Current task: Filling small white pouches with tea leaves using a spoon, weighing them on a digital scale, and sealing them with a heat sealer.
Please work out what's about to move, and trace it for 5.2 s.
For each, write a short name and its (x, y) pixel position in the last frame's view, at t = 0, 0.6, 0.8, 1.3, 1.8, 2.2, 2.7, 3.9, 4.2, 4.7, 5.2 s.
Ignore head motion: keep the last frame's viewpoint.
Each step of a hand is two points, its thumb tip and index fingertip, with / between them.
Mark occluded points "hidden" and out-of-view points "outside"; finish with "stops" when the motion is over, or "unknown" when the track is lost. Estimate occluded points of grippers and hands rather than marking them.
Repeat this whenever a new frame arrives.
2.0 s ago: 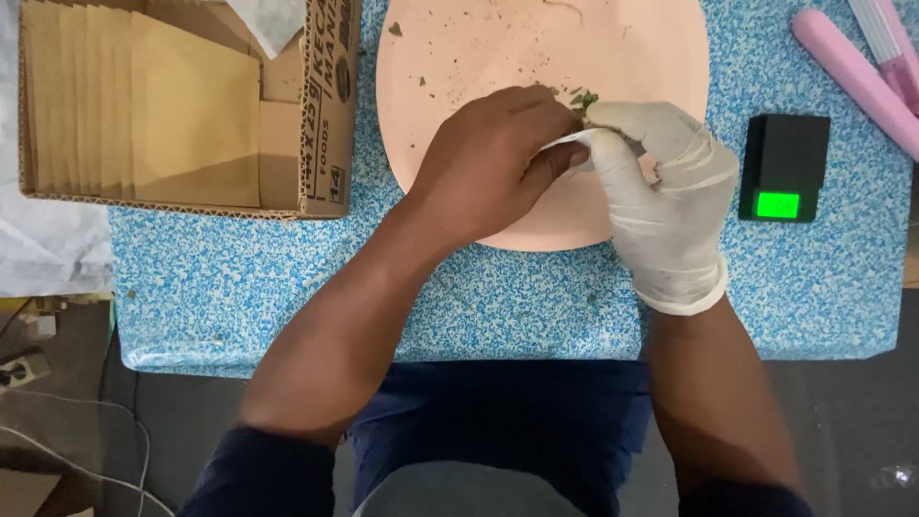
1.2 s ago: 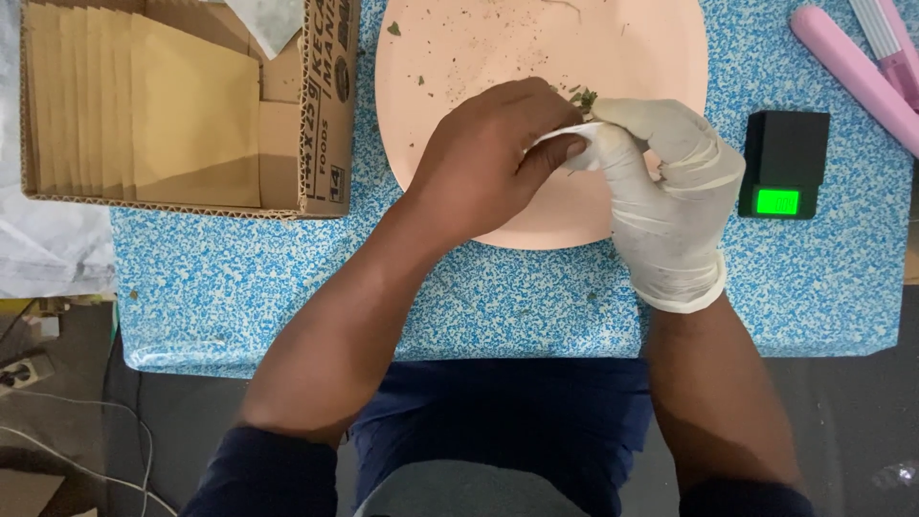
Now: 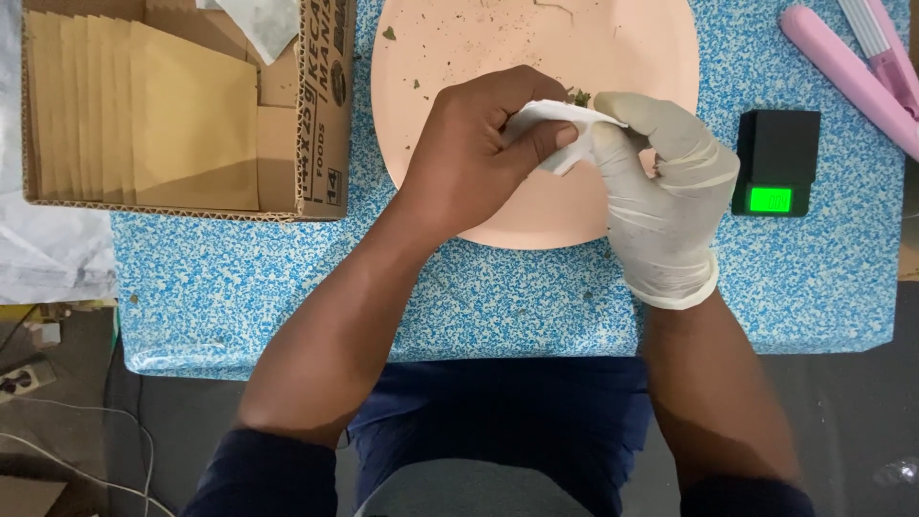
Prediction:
small white tea pouch: (563, 131) (565, 115) (561, 113) (554, 107) (551, 106) (556, 105) (556, 110) (810, 116) (817, 123) (795, 131) (795, 131)
left hand: (570, 124)/(568, 126) (557, 109)/(556, 93) (553, 106)/(552, 90) (551, 102)/(545, 83) (548, 101)/(545, 83) (553, 98)/(547, 84) (553, 96)/(553, 84) (571, 116)/(582, 89) (570, 115)/(579, 85) (567, 113)/(579, 86) (562, 109)/(573, 77)
right hand: (606, 119)/(605, 104) (846, 131)/(808, 117) (803, 142)/(799, 119) (795, 134)/(805, 112) (793, 135)/(805, 112) outside outside (817, 145)/(810, 95) (832, 139)/(873, 96) (917, 131)/outside outside

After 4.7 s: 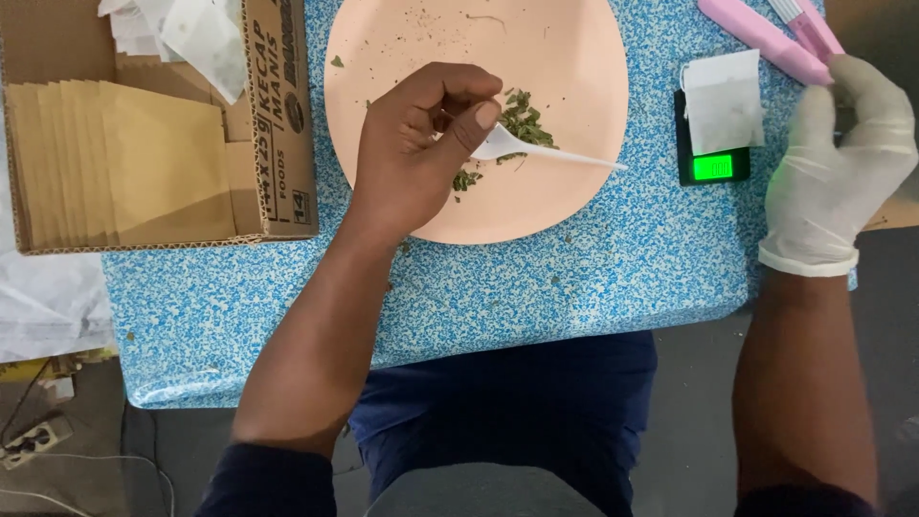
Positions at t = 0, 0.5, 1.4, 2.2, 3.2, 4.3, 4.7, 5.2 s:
small white tea pouch: (724, 102) (724, 102) (724, 102) (724, 102) (716, 105) (515, 64) (453, 97) (448, 84)
left hand: (486, 112)/(495, 87) (483, 109)/(488, 80) (487, 110)/(492, 85) (487, 111)/(492, 86) (476, 106)/(482, 82) (470, 126)/(449, 50) (446, 87)/(430, 78) (412, 71)/(414, 65)
right hand: (825, 88)/(827, 57) (837, 98)/(831, 73) (834, 100)/(827, 76) (834, 102)/(829, 78) (736, 50)/outside (516, 28)/(540, 56) (470, 50)/(461, 58) (542, 131)/(556, 76)

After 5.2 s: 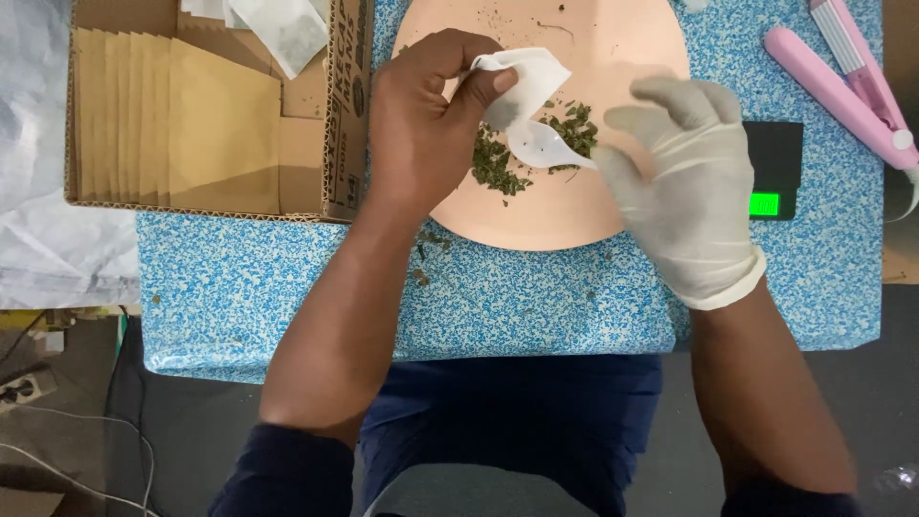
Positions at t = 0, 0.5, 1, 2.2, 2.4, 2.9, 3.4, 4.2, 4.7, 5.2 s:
small white tea pouch: (523, 86) (513, 79) (513, 76) (511, 73) (511, 72) (499, 62) (497, 65) (508, 101) (508, 96) (505, 84)
white plastic spoon: (572, 157) (571, 158) (586, 150) (559, 150) (556, 147) (561, 142) (587, 135) (565, 131) (558, 135) (597, 132)
left hand: (502, 69)/(502, 63) (491, 61)/(500, 62) (489, 58)/(499, 47) (483, 59)/(493, 52) (483, 55)/(496, 50) (472, 46)/(456, 84) (470, 45)/(458, 85) (494, 84)/(480, 101) (493, 75)/(475, 92) (484, 58)/(470, 88)
right hand: (608, 145)/(635, 93) (598, 167)/(608, 150) (622, 163)/(622, 155) (592, 145)/(606, 156) (583, 147)/(578, 151) (592, 139)/(579, 143) (628, 138)/(610, 137) (618, 129)/(641, 134) (582, 137)/(581, 150) (638, 135)/(618, 139)

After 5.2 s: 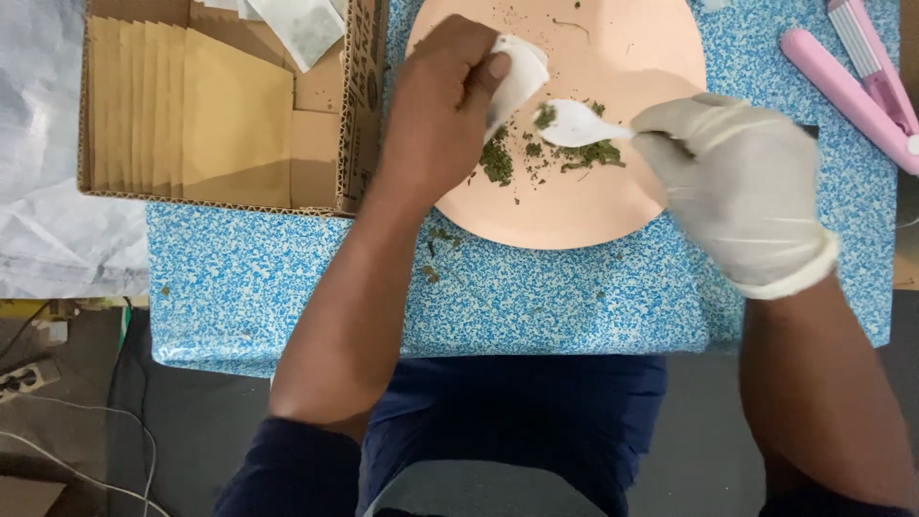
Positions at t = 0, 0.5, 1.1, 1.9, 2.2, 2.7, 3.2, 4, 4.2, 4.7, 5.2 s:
small white tea pouch: (517, 79) (542, 116) (542, 123) (543, 118) (543, 117) (542, 116) (544, 114) (538, 82) (516, 56) (550, 72) (615, 88)
white plastic spoon: (606, 129) (659, 90) (642, 96) (634, 87) (631, 89) (629, 89) (629, 87) (663, 74) (586, 145) (578, 170) (578, 170)
left hand: (498, 52)/(484, 83) (528, 86)/(504, 118) (533, 91)/(506, 128) (532, 89)/(517, 125) (531, 89)/(506, 125) (530, 87)/(501, 123) (531, 86)/(509, 122) (512, 53)/(536, 55) (481, 32)/(526, 10) (514, 53)/(545, 25) (572, 98)/(581, 49)
right hand: (651, 132)/(630, 136) (711, 98)/(704, 81) (705, 91)/(685, 93) (695, 92)/(717, 128) (686, 104)/(685, 103) (686, 97)/(674, 99) (685, 94)/(676, 91) (704, 97)/(692, 118) (618, 146)/(613, 139) (572, 148)/(604, 104) (627, 113)/(630, 100)

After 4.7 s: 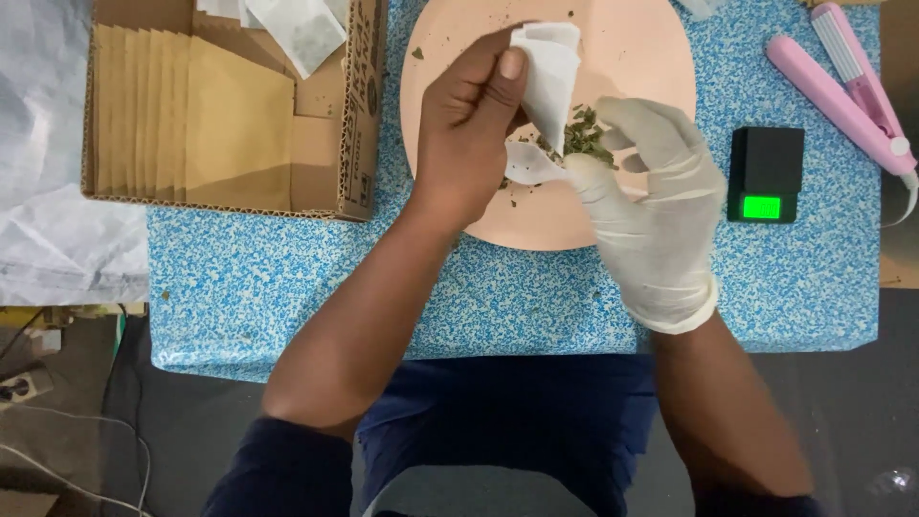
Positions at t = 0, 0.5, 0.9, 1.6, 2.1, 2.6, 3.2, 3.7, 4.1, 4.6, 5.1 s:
small white tea pouch: (547, 80) (610, 96) (607, 104) (597, 103) (581, 99) (570, 83) (559, 87) stops
left hand: (513, 62)/(542, 36) (568, 105)/(577, 58) (556, 91)/(565, 76) (578, 118)/(578, 71) (586, 123)/(581, 75) (586, 113)/(572, 78) (581, 115)/(563, 78) (586, 117)/(571, 78) (581, 118)/(564, 86) (584, 116)/(570, 79) (583, 118)/(569, 75)
right hand: (569, 153)/(599, 111) (622, 120)/(624, 107) (616, 125)/(613, 119) (604, 130)/(607, 108) (814, 149)/(794, 128) (858, 182)/(810, 150) (835, 168)/(790, 150) (834, 168)/(792, 151) (844, 174)/(799, 148) outside/(809, 198) (890, 182)/(803, 200)

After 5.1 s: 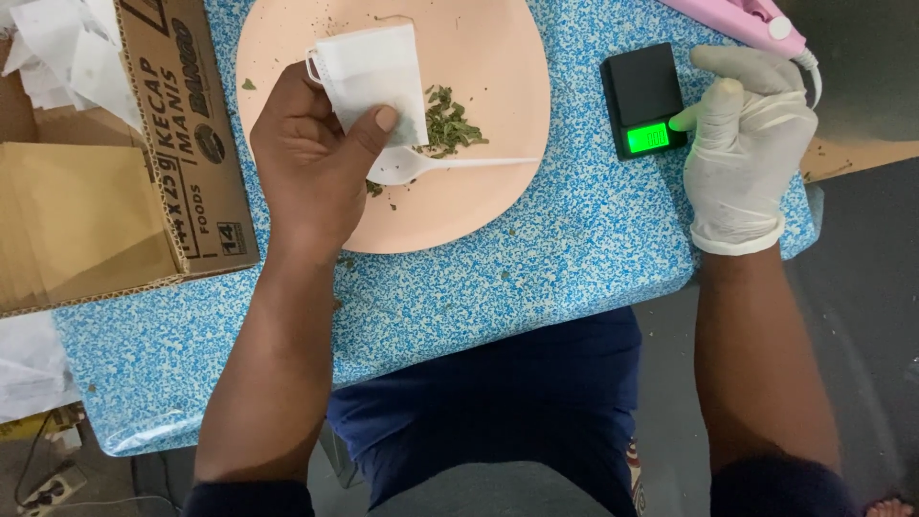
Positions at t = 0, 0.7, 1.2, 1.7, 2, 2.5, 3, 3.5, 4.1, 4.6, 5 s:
small white tea pouch: (372, 86) (406, 104) (427, 119) (500, 107) (659, 34) (657, 53) (646, 65) stops
left hand: (388, 111)/(358, 72) (414, 127)/(388, 85) (438, 147)/(409, 106) (443, 159)/(428, 99) (427, 139)/(418, 88) (417, 128)/(402, 85) (413, 126)/(398, 81) (398, 118)/(380, 76) (382, 112)/(365, 75) stops
right hand: (728, 85)/(677, 122) (643, 109)/(626, 88) (457, 148)/(461, 96) (528, 131)/(540, 72) (682, 61)/outside (695, 72)/(702, 2) (723, 46)/(717, 15) (729, 49)/(726, 23) (726, 50)/(724, 25) (727, 50)/(723, 25) (725, 54)/(719, 31)

